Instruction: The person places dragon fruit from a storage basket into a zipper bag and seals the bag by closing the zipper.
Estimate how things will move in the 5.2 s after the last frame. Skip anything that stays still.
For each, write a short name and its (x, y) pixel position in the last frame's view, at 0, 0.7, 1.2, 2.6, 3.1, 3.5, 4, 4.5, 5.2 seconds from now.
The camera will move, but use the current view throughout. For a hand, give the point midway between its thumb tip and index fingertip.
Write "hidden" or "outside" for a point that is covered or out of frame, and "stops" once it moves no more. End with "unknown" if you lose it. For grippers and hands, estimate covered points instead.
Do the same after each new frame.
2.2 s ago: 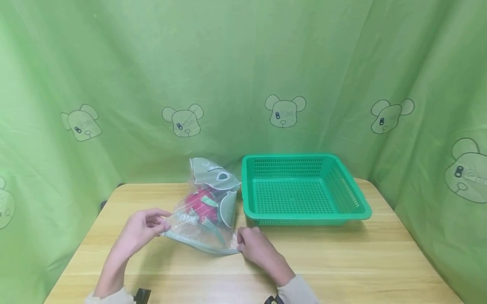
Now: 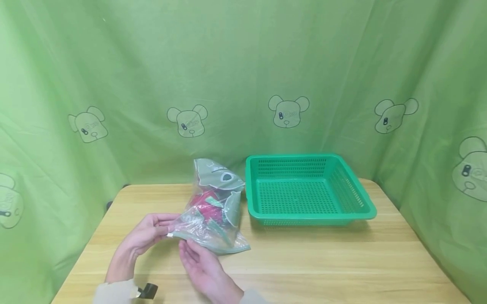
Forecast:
small white zipper slider: (170, 235) (170, 235) (168, 235) (177, 236) (177, 237) (181, 237) (186, 239) (191, 240) (196, 241)
right hand: (201, 238) (191, 232) (185, 232) (195, 233) (194, 235) (197, 236) (203, 238) (207, 239) (212, 240)

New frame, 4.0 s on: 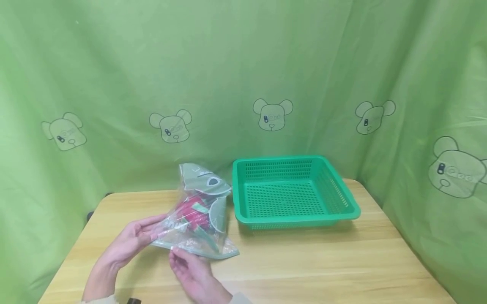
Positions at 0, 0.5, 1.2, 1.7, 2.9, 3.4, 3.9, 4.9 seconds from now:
small white zipper slider: (171, 248) (176, 248) (182, 249) (186, 250) (195, 250) (200, 249) (202, 248) (209, 248)
right hand: (189, 246) (194, 247) (199, 247) (203, 248) (212, 248) (217, 246) (220, 246) (226, 246)

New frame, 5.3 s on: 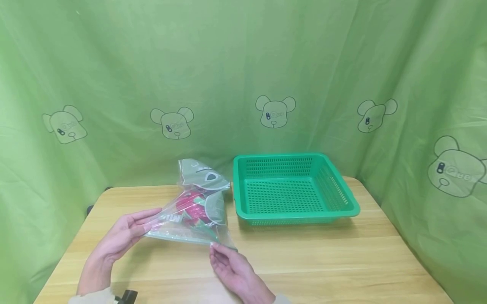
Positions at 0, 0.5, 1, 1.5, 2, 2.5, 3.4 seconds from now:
small white zipper slider: (212, 244) (216, 244) (221, 243) (226, 244) (230, 244) stops
right hand: (228, 242) (232, 242) (237, 242) (242, 241) (245, 242) (246, 242) (250, 248)

